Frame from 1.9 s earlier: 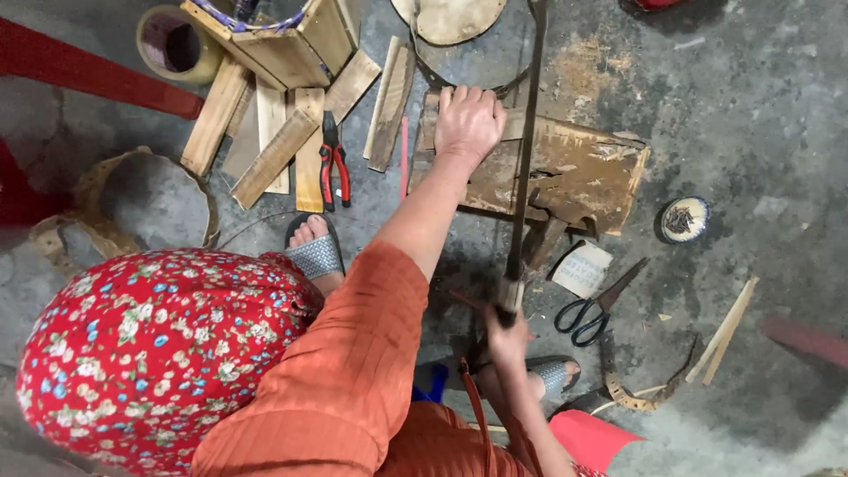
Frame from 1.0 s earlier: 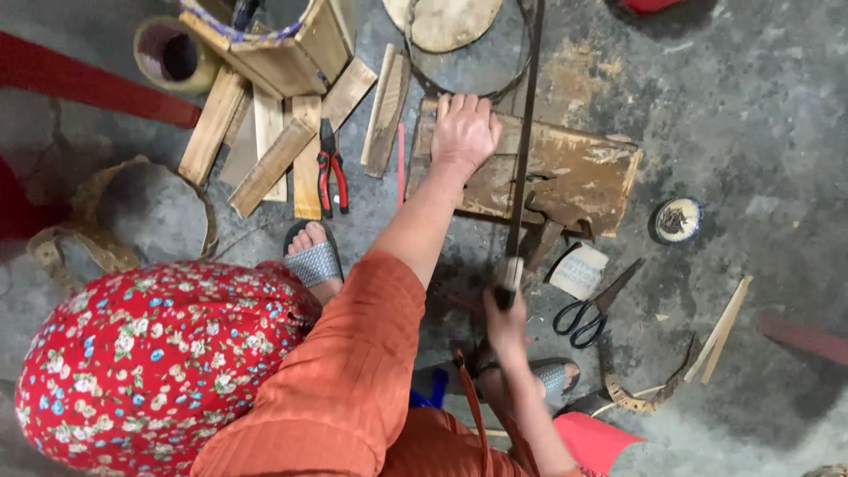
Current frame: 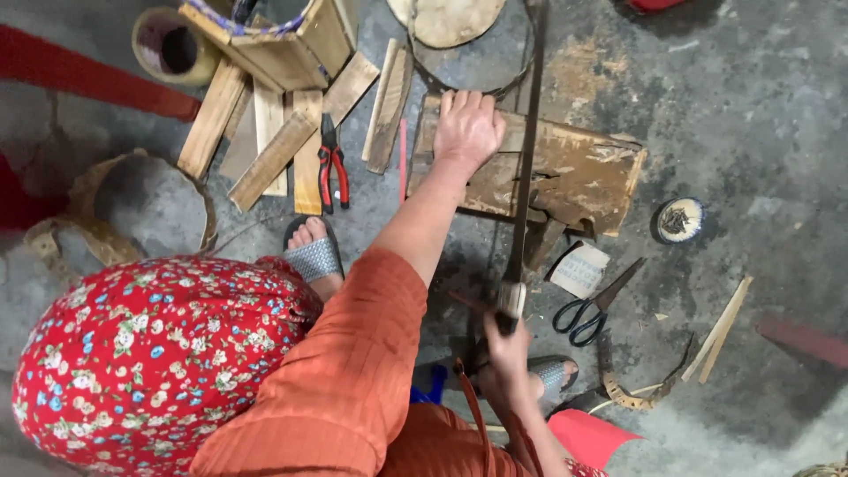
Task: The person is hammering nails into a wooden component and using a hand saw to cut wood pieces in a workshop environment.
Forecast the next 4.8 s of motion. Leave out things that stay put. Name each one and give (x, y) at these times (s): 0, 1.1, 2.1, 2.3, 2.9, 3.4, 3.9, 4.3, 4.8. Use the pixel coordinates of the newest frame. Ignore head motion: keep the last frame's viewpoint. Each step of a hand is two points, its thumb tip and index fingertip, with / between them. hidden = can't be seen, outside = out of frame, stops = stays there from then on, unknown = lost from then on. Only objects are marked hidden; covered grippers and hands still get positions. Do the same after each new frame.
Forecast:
hand saw with black and white handle: (525, 179) (526, 159) (528, 134) (520, 197) (525, 166) (529, 143) (527, 131) (526, 146) (532, 137)
right hand: (490, 314)/(493, 320) (488, 303)/(491, 299) (494, 274)/(498, 272) (483, 330)/(484, 334) (487, 304)/(492, 299) (493, 284)/(495, 286) (493, 271)/(497, 271) (489, 286)/(492, 287) (505, 280)/(508, 279)

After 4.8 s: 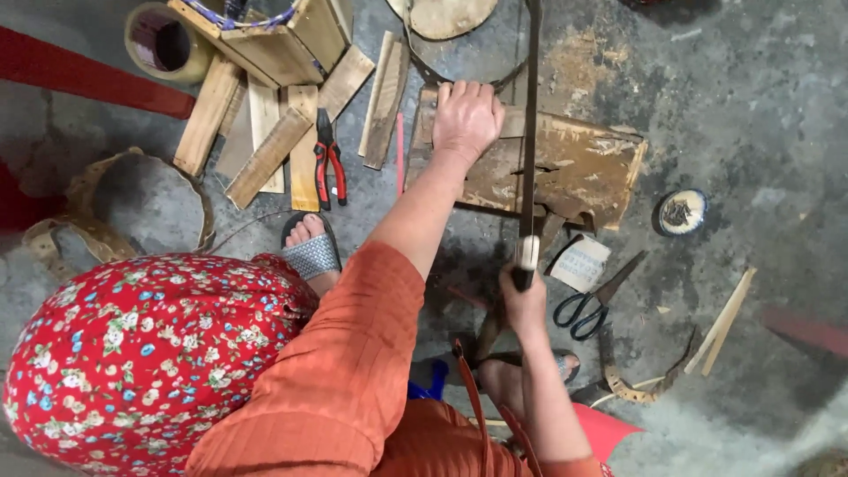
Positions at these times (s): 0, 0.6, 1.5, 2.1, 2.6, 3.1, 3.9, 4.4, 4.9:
hand saw with black and white handle: (530, 130) (527, 120) (523, 137) (523, 185) (663, 177) (717, 227) (672, 267) (674, 259) (661, 257)
thin brown wooden slat: (473, 119) (473, 118) (471, 121) (476, 118) (485, 121) (564, 204) (458, 292) (422, 267) (422, 267)
small brown wood offcut: hidden hidden hidden hidden (525, 129) (601, 214) (496, 309) (490, 289) (559, 303)
left hand: (496, 97)/(486, 102) (496, 95)/(484, 103) (492, 96)/(484, 100) (497, 96)/(487, 100) (520, 141)/(514, 107) (590, 236)/(586, 195) (515, 306)/(484, 297) (493, 287)/(491, 272) (557, 329)/(573, 306)
right hand: (505, 274)/(508, 273) (501, 263)/(505, 267) (499, 283)/(504, 283) (479, 339)/(486, 317) (593, 349)/(601, 343) (639, 369)/(646, 366) (604, 353)/(634, 359) (615, 334)/(647, 338) (546, 294)/(572, 281)

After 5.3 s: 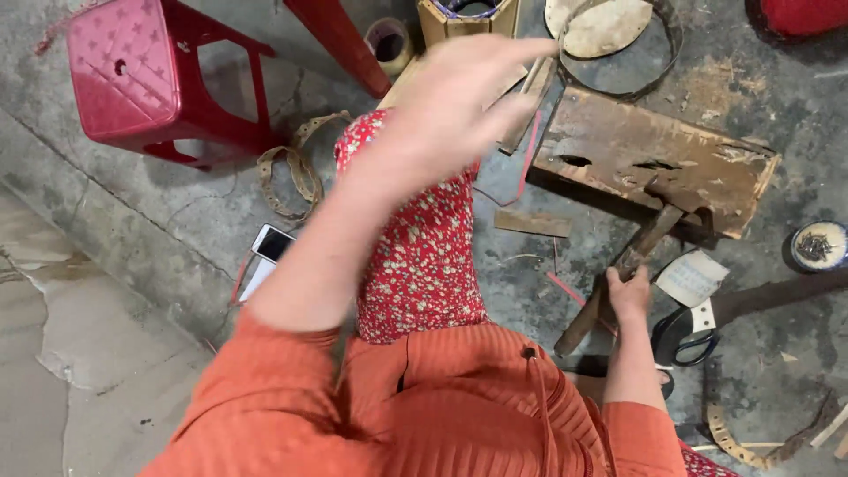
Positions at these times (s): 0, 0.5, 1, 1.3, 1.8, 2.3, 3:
small brown wood offcut: (625, 264) (620, 258) (618, 251) (603, 239) hidden hidden hidden
left hand: (534, 101)/(552, 49) (329, 185)/(335, 142) (463, 152)/(466, 136) (453, 154)/(461, 144) (473, 162)/(474, 162) (461, 168)/(467, 169) (389, 122)/(374, 90)
right hand: (610, 267)/(628, 271) (598, 259)/(625, 258) (611, 256)/(637, 247) (569, 264)/(582, 248) (566, 261)/(568, 247) (567, 269)/(567, 260) (586, 297)/(586, 296)

